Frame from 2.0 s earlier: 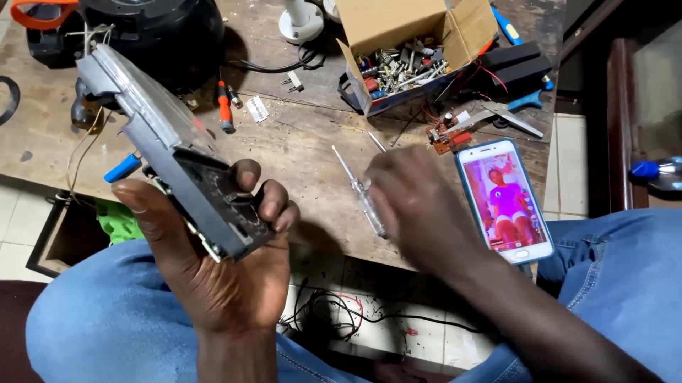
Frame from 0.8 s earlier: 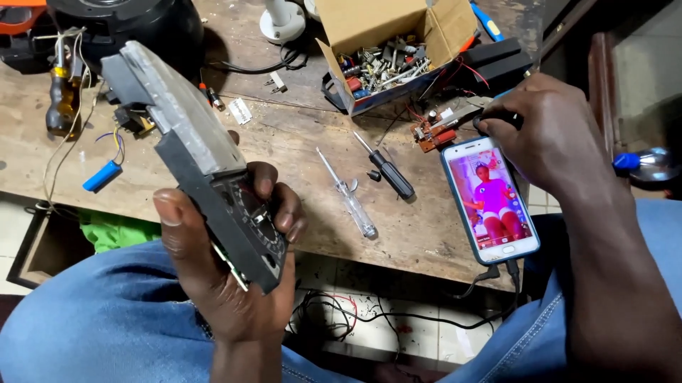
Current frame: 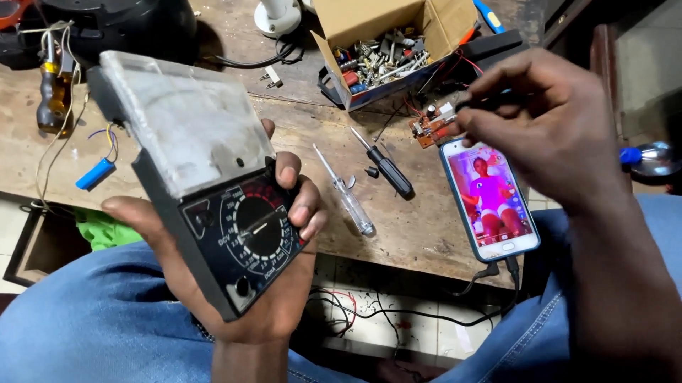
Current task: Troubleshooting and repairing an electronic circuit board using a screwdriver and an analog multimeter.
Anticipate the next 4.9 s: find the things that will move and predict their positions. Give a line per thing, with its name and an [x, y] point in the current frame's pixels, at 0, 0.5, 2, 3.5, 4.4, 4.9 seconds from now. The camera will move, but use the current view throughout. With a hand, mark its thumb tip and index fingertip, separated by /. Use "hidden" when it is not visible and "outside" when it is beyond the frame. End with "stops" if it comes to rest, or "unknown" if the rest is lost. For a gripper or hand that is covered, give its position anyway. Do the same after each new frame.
black analog multimeter: [208, 186] [264, 214] [299, 236] [346, 131] [342, 134] [331, 136]
clear plastic meter cover: [190, 122] [237, 163] [285, 184] hidden hidden hidden
small black round knob: [465, 109] [357, 176] hidden hidden hidden hidden
left hand: [115, 211]/[265, 123] [198, 214]/[285, 127] [208, 202]/[297, 118] [322, 186]/[295, 127] [311, 180]/[308, 153] [288, 181]/[286, 139]
right hand: [463, 122]/[475, 92] [364, 196]/[365, 175] [370, 208]/[376, 184] [375, 184]/[363, 147] [375, 182]/[354, 148] [362, 191]/[353, 152]

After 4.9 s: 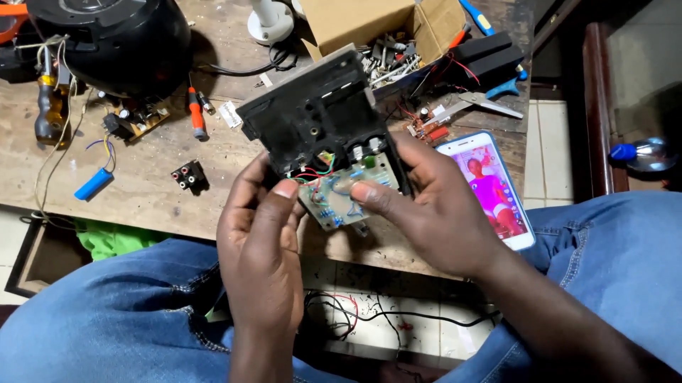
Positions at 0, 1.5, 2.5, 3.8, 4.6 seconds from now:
black analog multimeter: [325, 144] [323, 229] [237, 208] [227, 200] [285, 201]
clear plastic meter cover: hidden [353, 180] [363, 159] [228, 136] [228, 136]
small black round knob: hidden hidden [282, 178] [268, 166] [336, 174]
left hand: [282, 189]/[281, 147] [288, 194]/[323, 147] [159, 199]/[221, 131] [111, 210]/[186, 117] [182, 207]/[238, 145]
right hand: [357, 198]/[348, 159] [375, 232]/[355, 122] [370, 186]/[377, 140] [332, 207]/[316, 178] [358, 237]/[336, 185]

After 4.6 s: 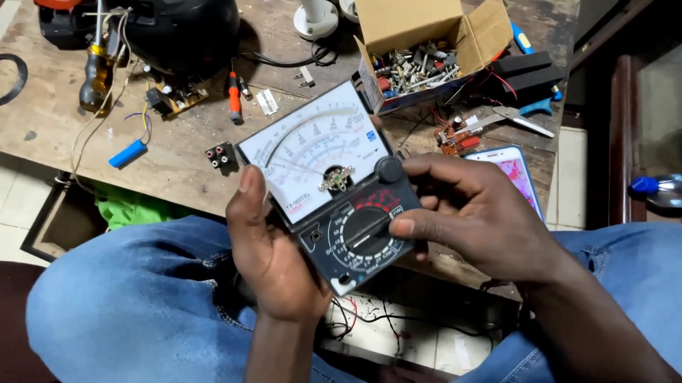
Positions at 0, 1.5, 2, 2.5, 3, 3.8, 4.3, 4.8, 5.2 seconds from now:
black analog multimeter: [336, 189] [338, 156] [367, 113] [358, 131] [379, 147] [383, 145] [388, 150] [396, 158] [399, 155]
small black round knob: [389, 169] [393, 148] [408, 125] [404, 135] [409, 145] [417, 160] [425, 166] [428, 171] [430, 175]
left hand: [246, 182]/[299, 131] [329, 187]/[313, 132] [345, 177]/[318, 122] [336, 172]/[307, 138] [347, 181]/[329, 150] [351, 180]/[332, 148] [354, 183]/[338, 151] [364, 187]/[353, 155] [362, 184]/[350, 153]
right hand: [400, 233]/[381, 181] [397, 203]/[386, 156] [404, 176]/[382, 152] [399, 186]/[382, 155] [426, 158]/[401, 133] [435, 160]/[413, 135] [451, 146]/[444, 113] [420, 157]/[398, 122] [427, 148]/[412, 128]

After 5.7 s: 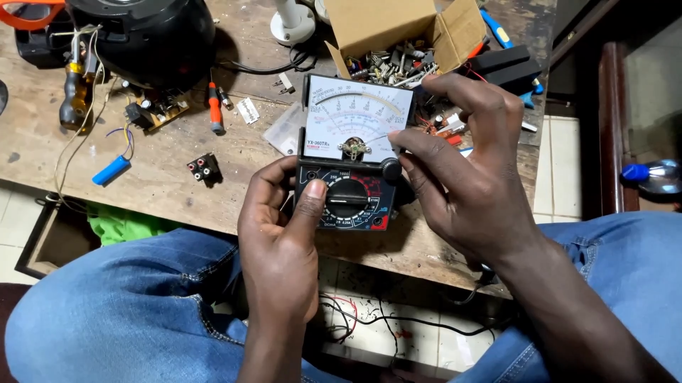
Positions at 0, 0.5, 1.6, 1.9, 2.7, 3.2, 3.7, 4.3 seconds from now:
black analog multimeter: [354, 154] [356, 154] [366, 157] [367, 155] [366, 155] [365, 153] [336, 137] [347, 145]
small black round knob: [391, 169] [393, 169] [401, 174] [403, 174] [403, 173] [402, 171] [389, 130] [395, 138]
left hand: [318, 188]/[303, 160] [317, 190]/[304, 161] [330, 192]/[317, 158] [329, 191]/[316, 158] [323, 192]/[311, 155] [321, 191]/[311, 156] [328, 197]/[298, 161] [342, 204]/[313, 153]
right hand: [405, 158]/[393, 143] [410, 156]/[391, 126] [413, 151]/[388, 138] [418, 160]/[396, 140] [419, 157]/[403, 152] [418, 159]/[407, 150] [362, 197]/[359, 180] [372, 194]/[370, 174]

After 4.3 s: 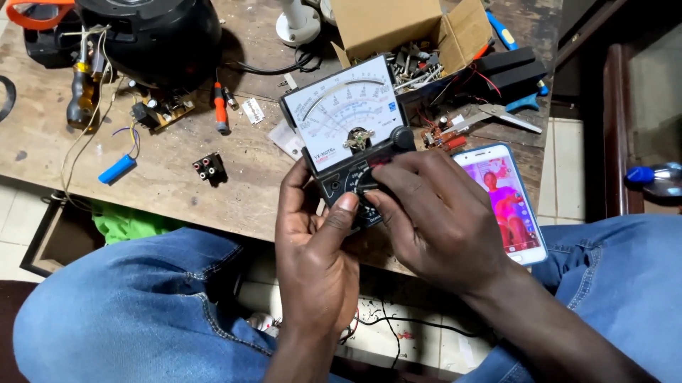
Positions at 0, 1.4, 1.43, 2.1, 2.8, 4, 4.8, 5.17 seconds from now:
black analog multimeter: [354, 144] [344, 142] [343, 142] [364, 151] [368, 153] [365, 151] [237, 148] [265, 152]
small black round knob: [403, 137] [390, 131] [390, 131] [409, 141] [412, 143] [409, 142] [269, 120] [300, 128]
clear-handled tester screwdriver: hidden hidden hidden hidden hidden hidden [361, 194] [358, 173]
black-handled screwdriver: [417, 190] [417, 190] [417, 190] [417, 190] [417, 190] [417, 190] [417, 190] [381, 157]
left hand: [349, 203]/[320, 151] [345, 205]/[309, 153] [345, 204]/[310, 153] [354, 209]/[326, 159] [355, 218]/[330, 163] [352, 218]/[327, 161] [241, 209]/[210, 160] [259, 215]/[235, 164]
right hand: [378, 193]/[377, 173] [381, 191]/[382, 169] [386, 184]/[389, 162] [416, 158]/[411, 131] [418, 155]/[423, 138] [417, 156]/[414, 133] [375, 210]/[377, 195] [384, 193]/[373, 178]

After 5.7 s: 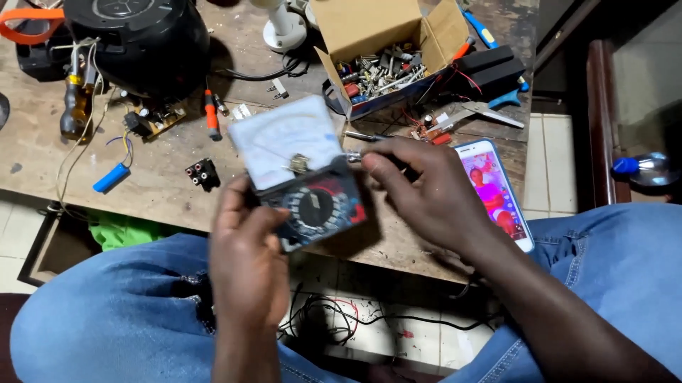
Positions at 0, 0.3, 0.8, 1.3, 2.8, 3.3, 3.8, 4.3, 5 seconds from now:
black analog multimeter: [300, 176] [350, 193] [357, 207] [347, 217] stops
small black round knob: [340, 164] hidden hidden hidden [376, 200] stops
clear-handled tester screwdriver: [355, 157] [358, 156] [364, 155] stops
left hand: [282, 218]/[269, 169] [321, 223]/[321, 195] [285, 162]/[292, 161] [284, 191]/[295, 183] [289, 197]/[285, 207] [291, 202]/[281, 211] [304, 196]/[291, 200] [319, 191]/[298, 198] [326, 193]/[294, 196]
right hand: [370, 165]/[359, 161] [371, 175]/[369, 153] [373, 186]/[367, 174] [364, 193]/[373, 173] [489, 176]/[487, 109] [493, 174]/[489, 119] [463, 161]/[461, 153] [458, 163]/[455, 153] [526, 173]/[539, 151]

